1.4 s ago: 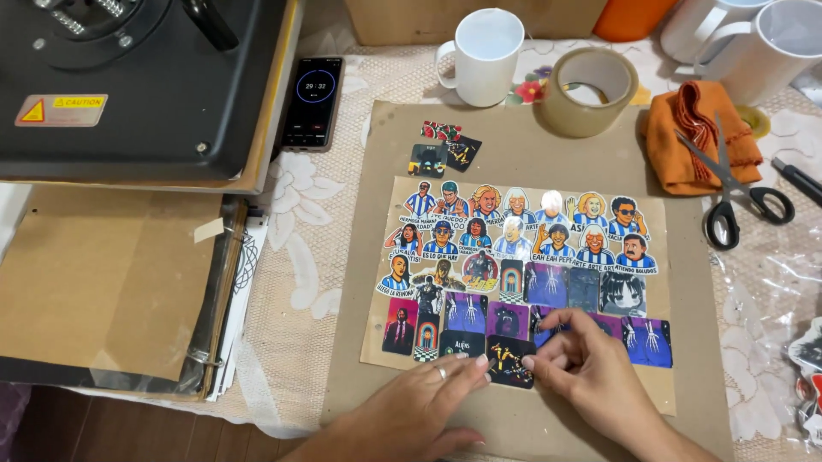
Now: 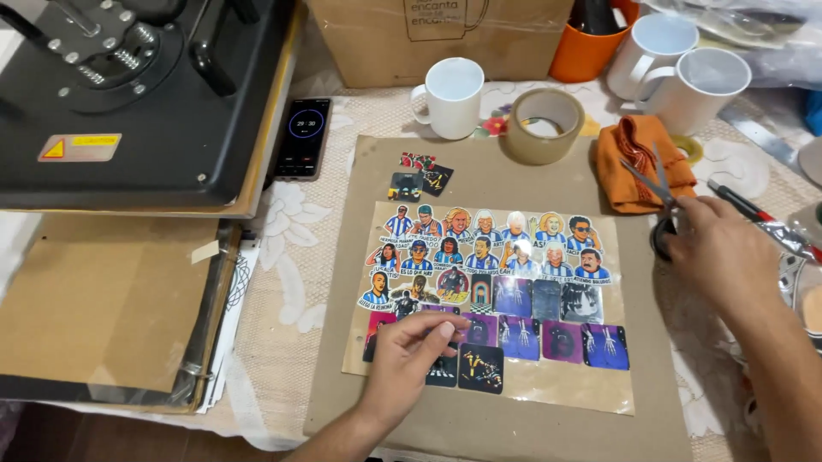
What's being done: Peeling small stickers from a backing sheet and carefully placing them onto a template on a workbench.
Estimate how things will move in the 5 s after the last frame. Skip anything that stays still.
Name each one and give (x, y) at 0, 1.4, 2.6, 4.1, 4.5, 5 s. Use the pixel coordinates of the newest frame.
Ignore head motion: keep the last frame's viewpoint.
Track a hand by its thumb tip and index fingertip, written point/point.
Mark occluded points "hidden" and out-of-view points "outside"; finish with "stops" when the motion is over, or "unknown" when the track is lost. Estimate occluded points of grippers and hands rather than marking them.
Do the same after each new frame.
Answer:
black square sticker with yellow figure: (437, 178) (443, 177) (527, 214) (539, 216) (555, 194) (598, 218)
left hand: (451, 327)/(468, 322) (454, 192)/(430, 194) (495, 208)/(491, 219) (506, 231)/(498, 244) (488, 179)/(497, 172) (500, 249)/(493, 232)
right hand: (671, 239)/(680, 201) (534, 274)/(537, 258) (524, 249)/(569, 223) (533, 253)/(554, 223) (590, 201)/(592, 193) (606, 239)/(613, 244)

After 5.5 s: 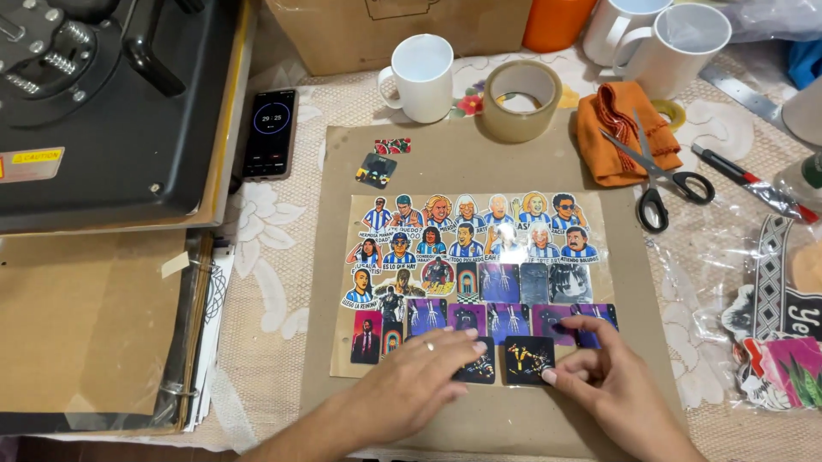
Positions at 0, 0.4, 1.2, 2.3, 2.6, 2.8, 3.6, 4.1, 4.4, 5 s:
strip of clear tape: hidden hidden hidden hidden hidden (458, 68) (465, 52) (486, 122) (510, 202) (504, 250)
left hand: (466, 386)/(484, 350) (480, 431)/(488, 391) (509, 426)/(524, 380) (433, 99)/(393, 62) (427, 98)/(395, 61) (427, 98)/(396, 60) (429, 97)/(397, 56) (427, 101)/(373, 31) (487, 221)/(459, 194) (463, 241)/(468, 258)
right hand: (546, 372)/(560, 327) (538, 376)/(558, 332) (534, 358)/(560, 325) (471, 45)/(475, 68) (472, 61)/(474, 78) (465, 63)/(465, 78) (474, 47)/(477, 56) (484, 47)/(471, 55) (588, 202)/(535, 200) (591, 253)/(523, 256)

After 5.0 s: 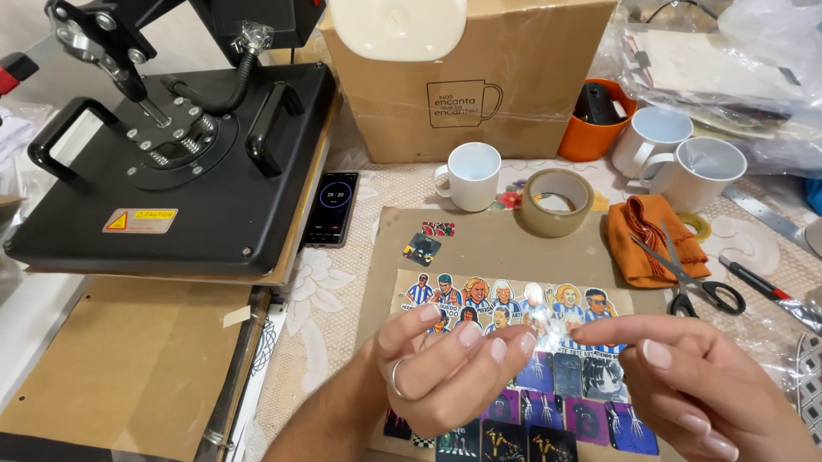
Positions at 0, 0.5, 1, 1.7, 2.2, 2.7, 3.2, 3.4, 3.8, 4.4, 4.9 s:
black-handled scissors: (685, 280) (685, 280) (685, 280) (685, 280) (685, 280) (685, 280) (685, 280) (685, 280) (685, 280) (682, 274) (721, 312)
strip of clear tape: (552, 335) (575, 335) (562, 343) (584, 324) (578, 314) (571, 318) (574, 321) (576, 331) (570, 309) (539, 285) (552, 284)
left hand: (522, 325)/(529, 340) (517, 369)/(545, 375) (537, 386)/(541, 373) (568, 343)/(553, 347) (542, 320)/(539, 240) (542, 315)/(552, 306) (523, 301)/(548, 277) (559, 337)/(564, 296) (549, 308)/(546, 302) (520, 292)/(527, 284) (527, 289)/(533, 280)
right hand: (630, 346)/(565, 342) (610, 293)/(623, 292) (585, 318)/(571, 330) (617, 316)/(611, 323) (596, 350)/(613, 314) (649, 327)/(603, 322) (622, 332)/(635, 323) (599, 342)/(612, 326) (589, 315)/(609, 274) (699, 308)/(694, 273) (675, 319)/(688, 276)

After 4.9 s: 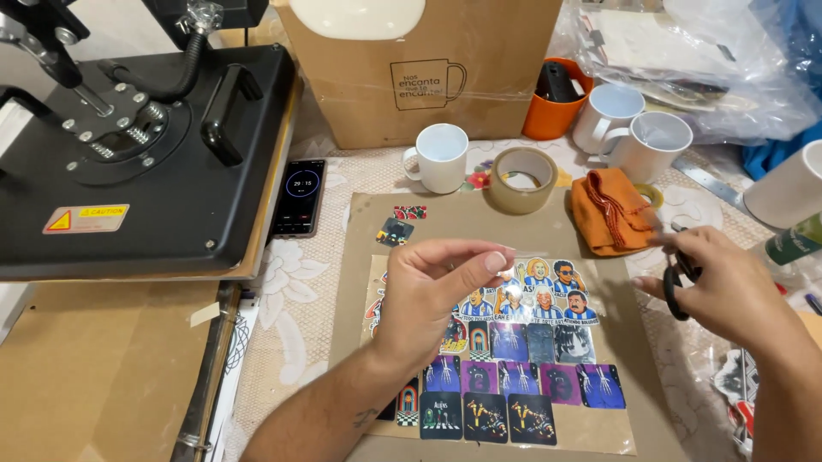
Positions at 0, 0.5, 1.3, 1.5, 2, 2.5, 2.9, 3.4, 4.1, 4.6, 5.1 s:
black-handled scissors: (677, 272) (550, 306) (556, 280) (535, 287) (627, 242) (662, 245) stops
dark square sticker with colourful faces: (394, 232) (394, 232) (394, 232) (394, 232) (394, 232) (394, 232) (390, 227) (414, 240) (569, 327) (575, 313) (588, 306)
strip of clear tape: (524, 254) (539, 259) (519, 230) (513, 222) (407, 187) (262, 140) (194, 153) hidden hidden hidden hidden
left hand: (501, 261)/(506, 252) (509, 265)/(514, 261) (496, 268)/(474, 232) (510, 257)/(500, 230) (389, 184)/(360, 159) (311, 191)/(241, 157) (243, 212)/(168, 173) (334, 400)/(204, 221) (530, 365)/(538, 337) (452, 446)/(503, 339) (533, 349)/(542, 340)
right hand: (637, 283)/(646, 242) (510, 341)/(533, 322) (536, 298)/(557, 285) (545, 299)/(547, 289) (628, 278)/(633, 244) (431, 260)/(436, 246) (390, 244)/(414, 222) (456, 253)/(448, 251) (583, 363)/(559, 362) (569, 364)/(569, 342) (552, 337)/(561, 304)

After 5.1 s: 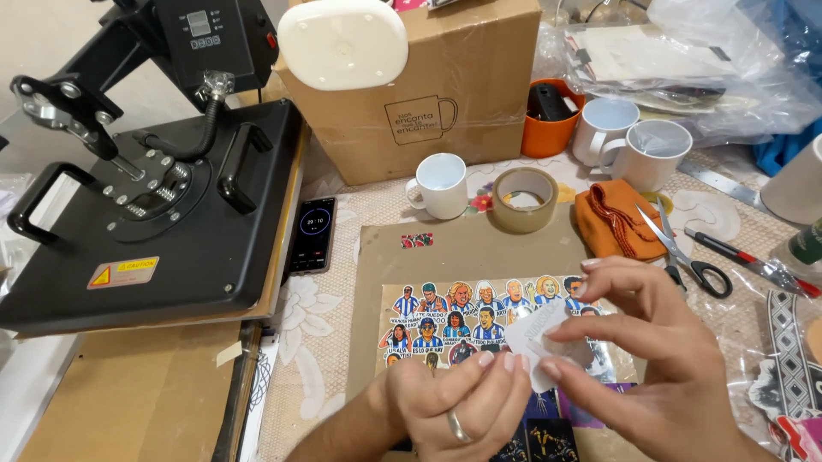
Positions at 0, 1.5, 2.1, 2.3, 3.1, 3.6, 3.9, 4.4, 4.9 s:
dark square sticker with colourful faces: (546, 343) (519, 319) (516, 296) (515, 297) (600, 402) (602, 446) (600, 446) (597, 448) (597, 454)
strip of clear tape: hidden hidden (466, 210) (469, 211) hidden hidden hidden hidden (494, 367)
left hand: (520, 381)/(531, 370) (515, 451)/(528, 443) (498, 300)/(460, 219) (498, 298)/(461, 221) (548, 390)/(541, 302) (552, 457)/(581, 423) outside/(587, 434) outside/(600, 431) (481, 375)/(485, 361)
right hand: (548, 365)/(553, 331) (536, 358)/(534, 330) (543, 305)/(519, 302) (543, 306)/(537, 298) (619, 401)/(611, 380) (614, 440)/(616, 411) (607, 440)/(613, 411) (611, 440)/(617, 407) (660, 289)/(680, 251)

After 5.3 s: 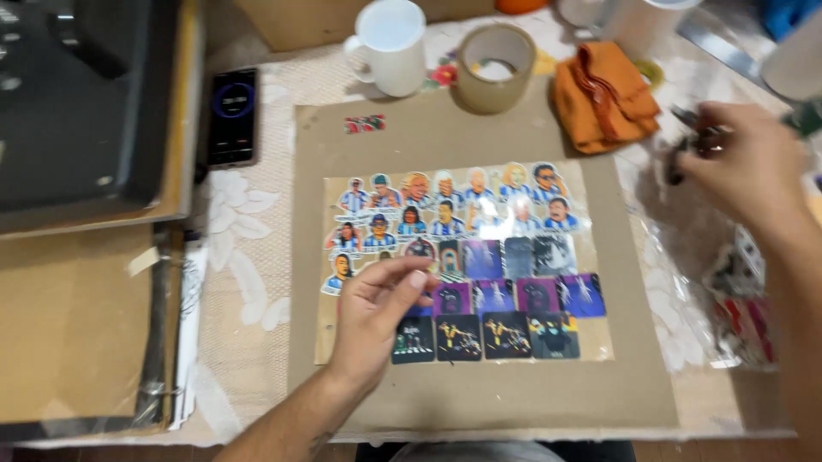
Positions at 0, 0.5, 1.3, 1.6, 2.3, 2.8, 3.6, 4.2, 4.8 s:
black-handled scissors: (687, 139) (521, 348) (519, 291) (491, 287) (641, 151) stops
small red patterned sticker: (365, 123) (365, 123) (365, 123) (365, 123) (365, 123) (365, 123) (359, 131) (521, 293) (531, 339)
left hand: (423, 279)/(430, 263) (444, 288)/(452, 272) (440, 287)/(450, 256) (437, 269)/(429, 251) (328, 203)/(297, 152) (333, 208)/(293, 173) (334, 209)/(287, 188) (467, 307)/(448, 270) (515, 424)/(525, 345)
right hand: (683, 156)/(693, 121) (486, 384)/(499, 332) (496, 326)/(513, 302) (516, 307)/(514, 280) (644, 191)/(654, 146) (387, 134)/(380, 123) (370, 144)/(374, 123) (556, 295)/(546, 294) (571, 345)/(544, 341)

